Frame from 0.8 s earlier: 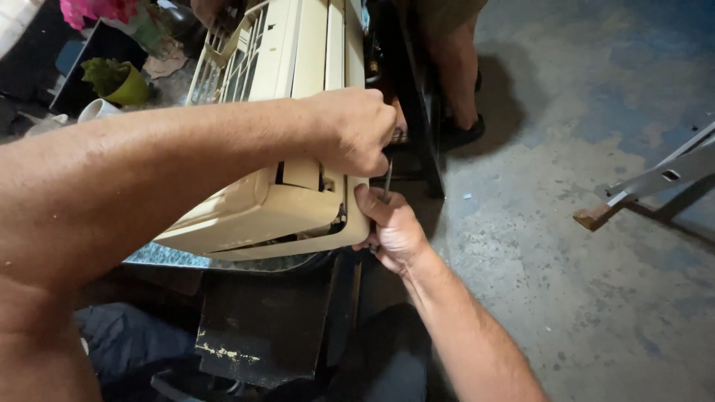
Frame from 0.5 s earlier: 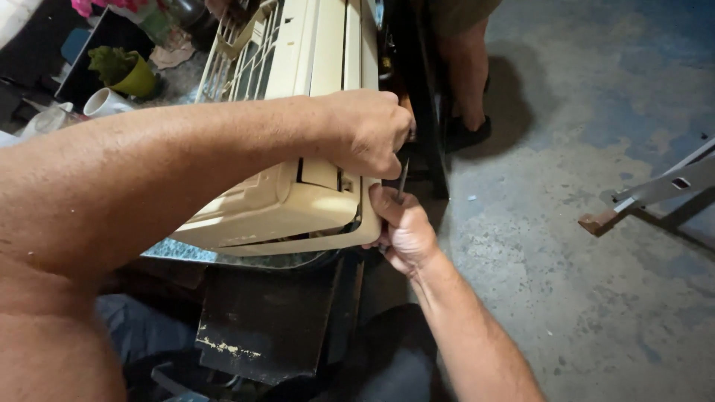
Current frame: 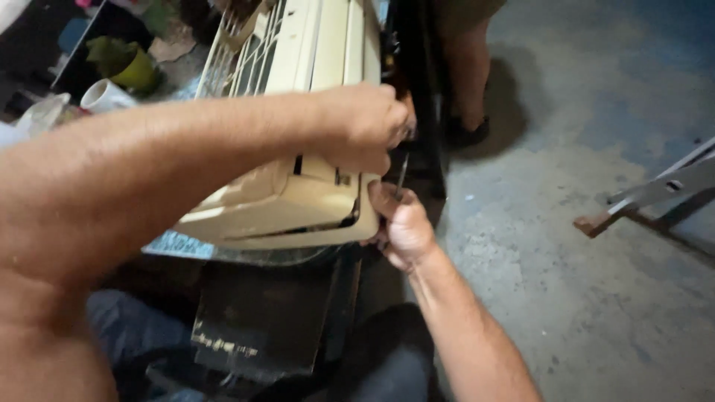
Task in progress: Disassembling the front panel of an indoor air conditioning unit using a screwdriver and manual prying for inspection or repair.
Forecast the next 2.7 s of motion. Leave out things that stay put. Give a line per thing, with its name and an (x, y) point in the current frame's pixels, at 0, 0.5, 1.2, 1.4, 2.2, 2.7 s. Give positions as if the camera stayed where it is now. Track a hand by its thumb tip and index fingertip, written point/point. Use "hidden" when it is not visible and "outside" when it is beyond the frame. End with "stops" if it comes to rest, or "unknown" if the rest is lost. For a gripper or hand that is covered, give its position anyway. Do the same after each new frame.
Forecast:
screwdriver with metal shaft: (399, 192) (396, 196) (391, 200) (398, 185) (365, 165) (368, 159)
left hand: (383, 166)/(370, 158) (375, 183)/(364, 171) (382, 132)/(379, 148) (353, 69)/(354, 74) (315, 217)/(287, 195) (288, 208)/(283, 170)
right hand: (373, 191)/(367, 215) (371, 193)/(368, 220) (358, 214)/(348, 200) (362, 215)/(356, 209) (346, 166)/(350, 196) (348, 150)/(360, 184)

